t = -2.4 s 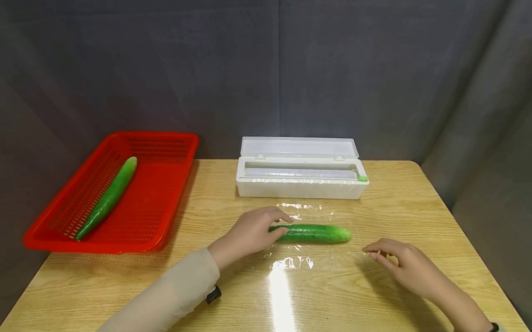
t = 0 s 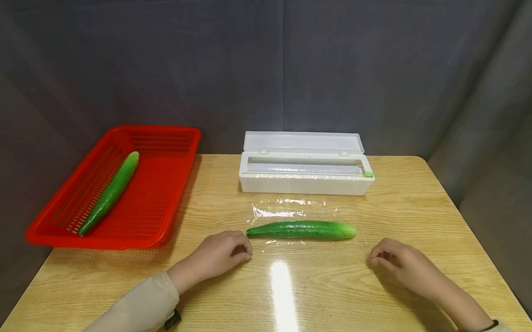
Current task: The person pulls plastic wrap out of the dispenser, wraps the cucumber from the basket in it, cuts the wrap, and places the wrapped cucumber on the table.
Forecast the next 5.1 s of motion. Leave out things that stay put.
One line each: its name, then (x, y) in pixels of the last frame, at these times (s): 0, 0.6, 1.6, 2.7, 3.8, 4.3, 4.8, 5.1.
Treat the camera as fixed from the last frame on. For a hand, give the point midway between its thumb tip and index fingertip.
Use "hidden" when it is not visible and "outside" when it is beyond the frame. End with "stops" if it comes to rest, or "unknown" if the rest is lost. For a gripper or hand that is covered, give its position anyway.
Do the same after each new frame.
left hand: (253, 251) (252, 239) (252, 228) (255, 222) (262, 223) (264, 229) stops
right hand: (366, 255) (368, 240) (365, 219) (353, 224) (350, 218) (342, 227) stops

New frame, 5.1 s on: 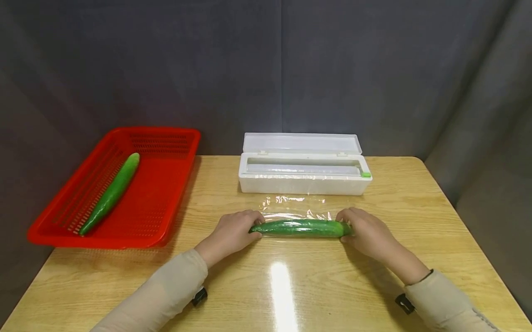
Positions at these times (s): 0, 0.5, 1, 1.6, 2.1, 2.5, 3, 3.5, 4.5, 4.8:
green cucumber: (301, 228) (302, 224) (302, 221) (302, 220) (300, 222) (301, 219) (301, 215) stops
clear plastic wrap sheet: (303, 208) (303, 205) (302, 203) (303, 202) (303, 202) (303, 201) stops
left hand: (265, 226) (265, 220) (265, 218) (267, 215) (264, 218) (264, 217) (263, 212) stops
right hand: (338, 227) (338, 222) (337, 217) (335, 216) (341, 219) (341, 215) (339, 206) stops

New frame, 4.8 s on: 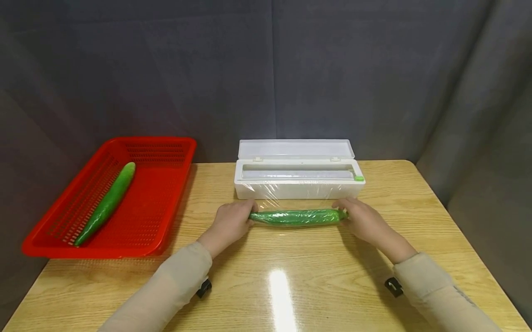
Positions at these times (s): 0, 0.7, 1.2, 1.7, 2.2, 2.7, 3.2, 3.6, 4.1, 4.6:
left hand: (257, 215) (257, 211) (257, 210) (256, 211) (256, 210) (257, 209) (259, 210) (261, 210) (268, 212) (286, 209)
right hand: (336, 212) (334, 209) (333, 209) (334, 209) (340, 197) (358, 179) (358, 174) (354, 173) (350, 175) (350, 176)

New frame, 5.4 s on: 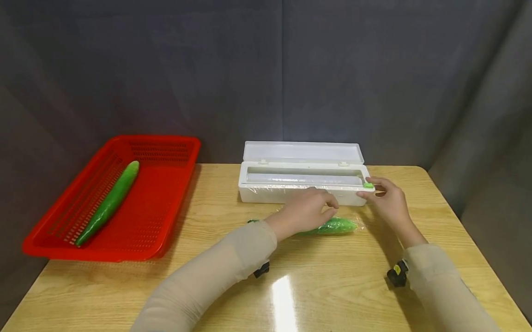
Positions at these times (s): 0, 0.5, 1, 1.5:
left hand: (334, 207) (353, 197) (360, 183) (367, 184)

